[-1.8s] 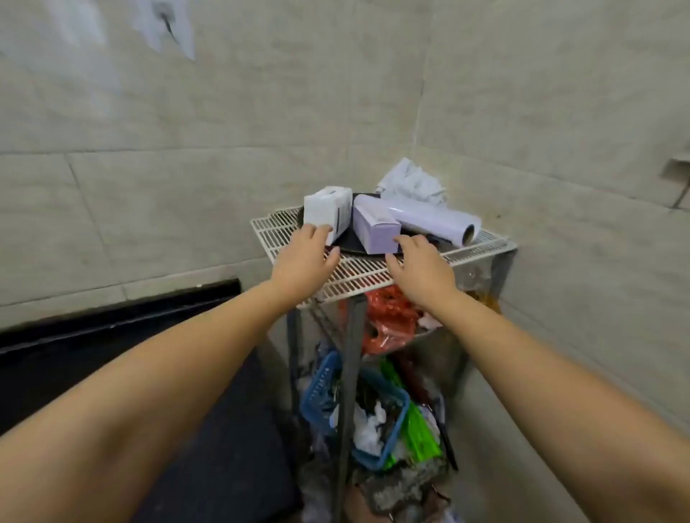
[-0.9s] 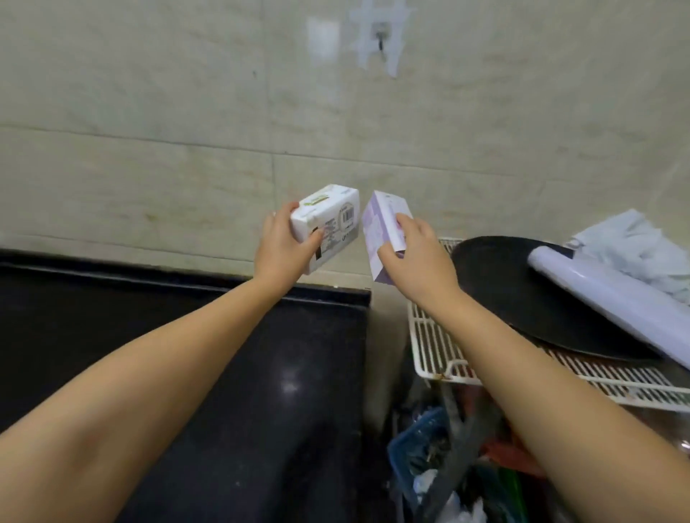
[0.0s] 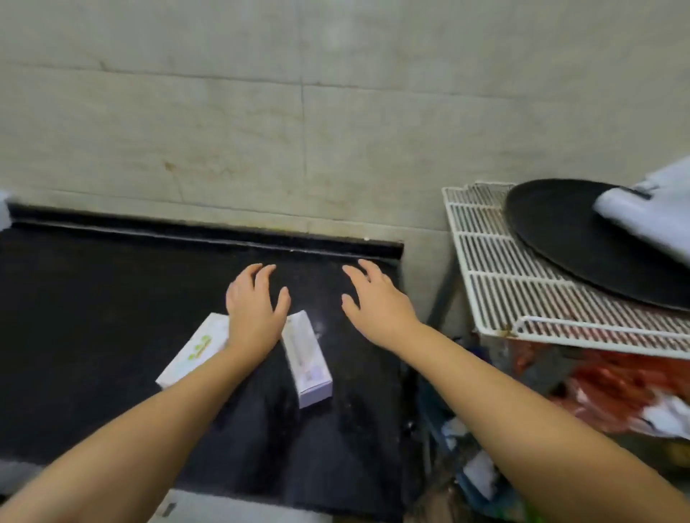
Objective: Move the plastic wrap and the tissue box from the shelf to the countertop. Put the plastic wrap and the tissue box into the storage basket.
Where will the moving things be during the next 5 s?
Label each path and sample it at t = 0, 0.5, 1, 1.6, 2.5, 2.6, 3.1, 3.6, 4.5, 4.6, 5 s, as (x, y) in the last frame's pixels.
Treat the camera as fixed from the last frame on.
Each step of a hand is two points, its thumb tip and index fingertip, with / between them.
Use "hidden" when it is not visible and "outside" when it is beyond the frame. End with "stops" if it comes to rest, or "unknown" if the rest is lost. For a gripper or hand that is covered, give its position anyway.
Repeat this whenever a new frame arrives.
long lilac cardboard box: (306, 358) (306, 358) (306, 358) (306, 358) (300, 316) (248, 313) outside outside outside outside outside
thick roll of plastic wrap: (647, 221) (647, 221) (675, 257) (452, 188) (367, 314) (323, 302) (24, 351) (37, 316) (58, 291) (56, 291) (59, 301)
printed paper sleeve of the plastic wrap: (658, 221) (658, 221) outside (516, 201) (368, 319) (321, 307) outside (13, 317) (55, 291) (55, 292) (68, 312)
left hand: (284, 287)/(272, 266) (663, 276)/(638, 263) (653, 273)/(635, 257) (368, 264)/(367, 262) (303, 315)/(275, 291) (249, 315)/(218, 283) outside outside outside outside outside
right hand: (346, 288)/(348, 258) outside outside (458, 183)/(481, 181) (342, 310)/(357, 301) (293, 300)/(307, 292) outside outside outside/(21, 270) outside/(22, 266) outside

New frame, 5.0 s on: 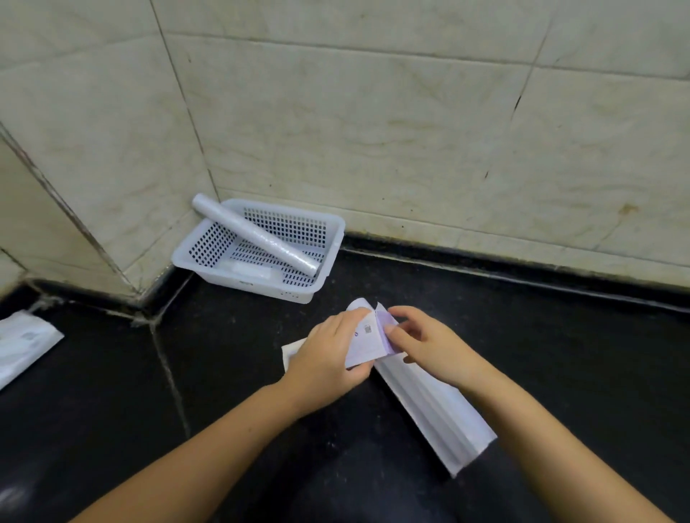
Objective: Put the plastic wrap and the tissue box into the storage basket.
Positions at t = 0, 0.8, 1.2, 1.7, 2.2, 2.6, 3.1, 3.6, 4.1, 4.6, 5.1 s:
long lilac cardboard box: (347, 343) (350, 319) (354, 312) (349, 306) (348, 290) (308, 309) (285, 390) stops
bundle of clear zip bags with blue strip: hidden hidden hidden (379, 304) (373, 305) (369, 305) (366, 295) (295, 308) (255, 257) (255, 269) (255, 269)
left hand: (372, 357)/(367, 311) (369, 339)/(373, 287) (377, 333)/(384, 279) (373, 331)/(376, 275) (366, 317)/(380, 274) (339, 328)/(340, 283) (321, 364)/(308, 322) (269, 290)/(268, 284) (226, 288)/(221, 268) (225, 297)/(218, 263) (364, 377)/(379, 358)
right hand: (385, 324)/(382, 310) (402, 302)/(386, 288) (398, 301)/(381, 275) (411, 312)/(396, 314) (392, 299)/(398, 320) (377, 294)/(377, 308) (403, 284)/(403, 298) (302, 298)/(313, 246) (250, 235)/(247, 240) (282, 242)/(280, 235) (394, 378)/(400, 341)

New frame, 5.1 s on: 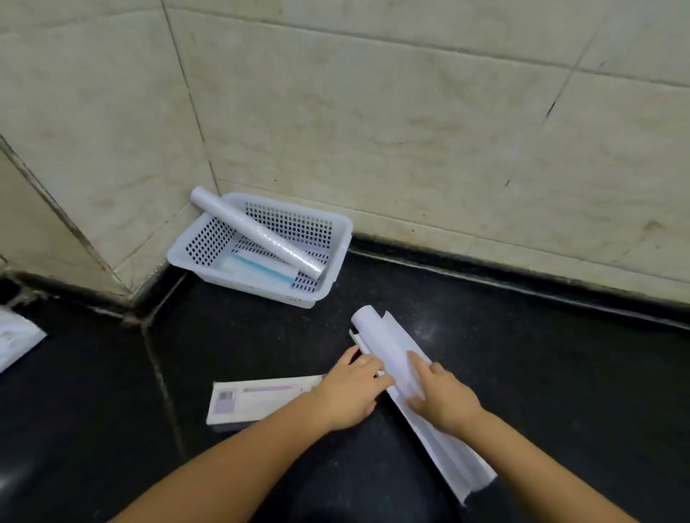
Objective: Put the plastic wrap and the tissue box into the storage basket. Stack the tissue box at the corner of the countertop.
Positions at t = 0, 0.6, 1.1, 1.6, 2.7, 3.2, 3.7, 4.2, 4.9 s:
full white tissue pack: hidden hidden hidden hidden outside outside (369, 408) (145, 379) (105, 382)
thick roll of plastic wrap: (418, 397) (377, 244) (249, 241) (253, 251) stops
printed paper sleeve of the plastic wrap: (425, 410) (368, 350) stops
opened, crumpled white tissue pack: (16, 336) (16, 336) (16, 336) (16, 336) (16, 336) (16, 336) (16, 336) (16, 336) outside
left hand: (372, 393)/(387, 372) (314, 313)/(312, 286) (255, 309)/(250, 271) (267, 279)/(261, 269) outside outside (244, 510)/(245, 487) outside outside
right hand: (403, 395)/(409, 354) (369, 256)/(368, 218) (257, 258)/(257, 231) (333, 248)/(339, 226) outside outside (373, 442)/(388, 372) (120, 386)/(151, 344) (98, 368)/(151, 318)

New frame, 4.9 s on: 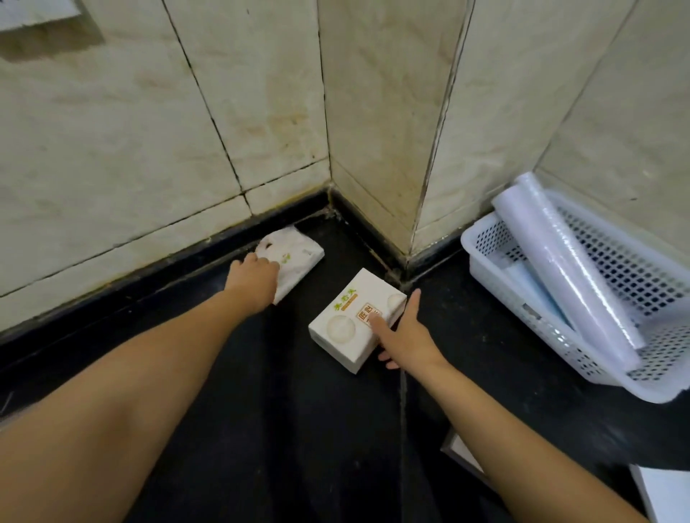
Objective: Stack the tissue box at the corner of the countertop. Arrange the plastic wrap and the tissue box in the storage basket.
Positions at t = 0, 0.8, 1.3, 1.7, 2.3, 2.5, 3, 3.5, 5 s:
full white tissue pack: (357, 319) (332, 352) (321, 315) (317, 235) stops
opened, crumpled white tissue pack: (287, 259) (324, 315) (311, 279) (308, 202) stops
folded bundle of translucent white bags: hidden hidden hidden hidden hidden hidden hidden (518, 297) (534, 299)
left hand: (270, 280)/(270, 269) (287, 354)/(288, 308) (295, 340)/(293, 293) (305, 250)/(293, 219) (391, 295)/(398, 266) (475, 308)/(500, 289) (510, 258)/(514, 258) (534, 272)/(533, 267) (510, 269)/(511, 273)
right hand: (370, 313)/(417, 288) (351, 337)/(369, 281) (348, 294)/(352, 276) (336, 212)/(340, 201) (480, 297)/(461, 288) (589, 311)/(568, 294) (574, 314)/(570, 319) (542, 315)/(543, 301) (530, 284)/(517, 286)

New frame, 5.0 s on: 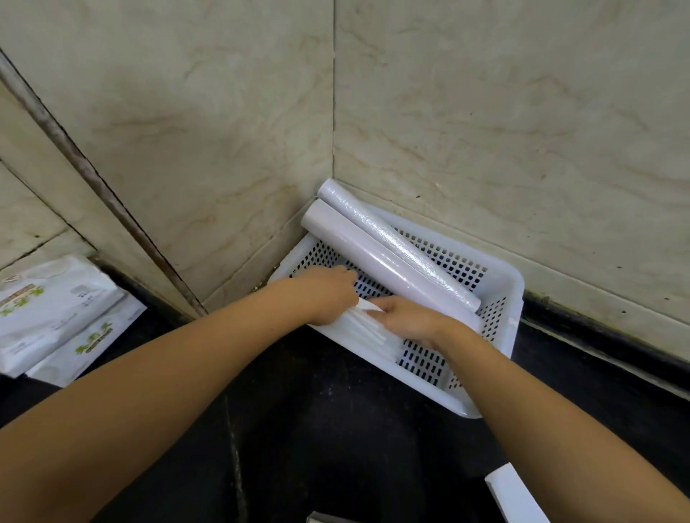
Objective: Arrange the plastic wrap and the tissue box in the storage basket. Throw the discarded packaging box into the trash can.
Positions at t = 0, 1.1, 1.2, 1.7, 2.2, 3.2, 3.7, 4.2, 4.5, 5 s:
thick roll of plastic wrap: (390, 267) (393, 239) (425, 205) (410, 215) (403, 241) (501, 440) (501, 440) (501, 440) (501, 440) hidden
printed paper sleeve of the plastic wrap: (513, 496) (513, 496) (513, 496) (513, 496) (513, 496) outside outside outside hidden hidden
thin roll of clear plastic wrap: (400, 245) (391, 244) (390, 244) (389, 267) (395, 270) hidden hidden hidden hidden hidden
left hand: (334, 301)/(340, 303) (346, 273)/(355, 279) (371, 266)/(388, 254) (365, 276)/(381, 265) (365, 275)/(390, 253) outside outside outside unknown
right hand: (357, 313)/(352, 313) (400, 268)/(410, 231) (420, 238)/(435, 205) (415, 241)/(422, 211) (416, 259)/(418, 233) outside outside unknown

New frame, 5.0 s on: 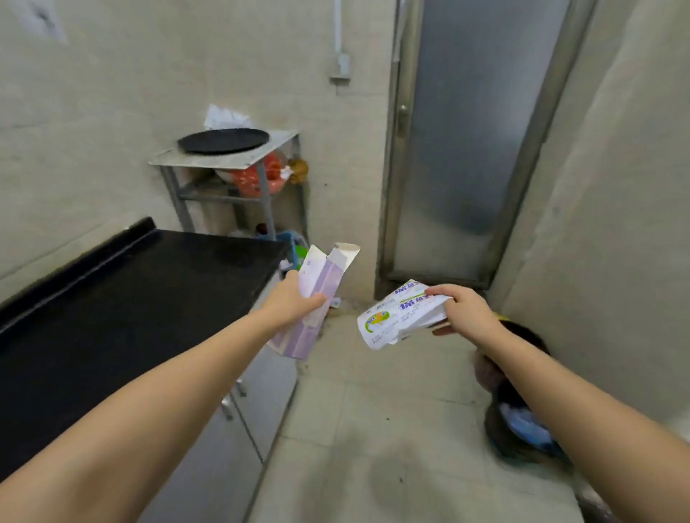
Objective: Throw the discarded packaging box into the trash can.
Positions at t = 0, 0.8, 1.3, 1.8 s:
long lilac cardboard box: (314, 303) (552, 267) (547, 336) (525, 415)
printed paper sleeve of the plastic wrap: (402, 314) (624, 290) (593, 354) (547, 425)
left hand: (323, 296)/(304, 281) (568, 264)/(548, 256) (557, 329)/(532, 324) (526, 410)/(508, 405)
right hand: (454, 306)/(426, 294) (686, 292)/(654, 280) (626, 344)/(610, 340) (549, 428)/(548, 418)

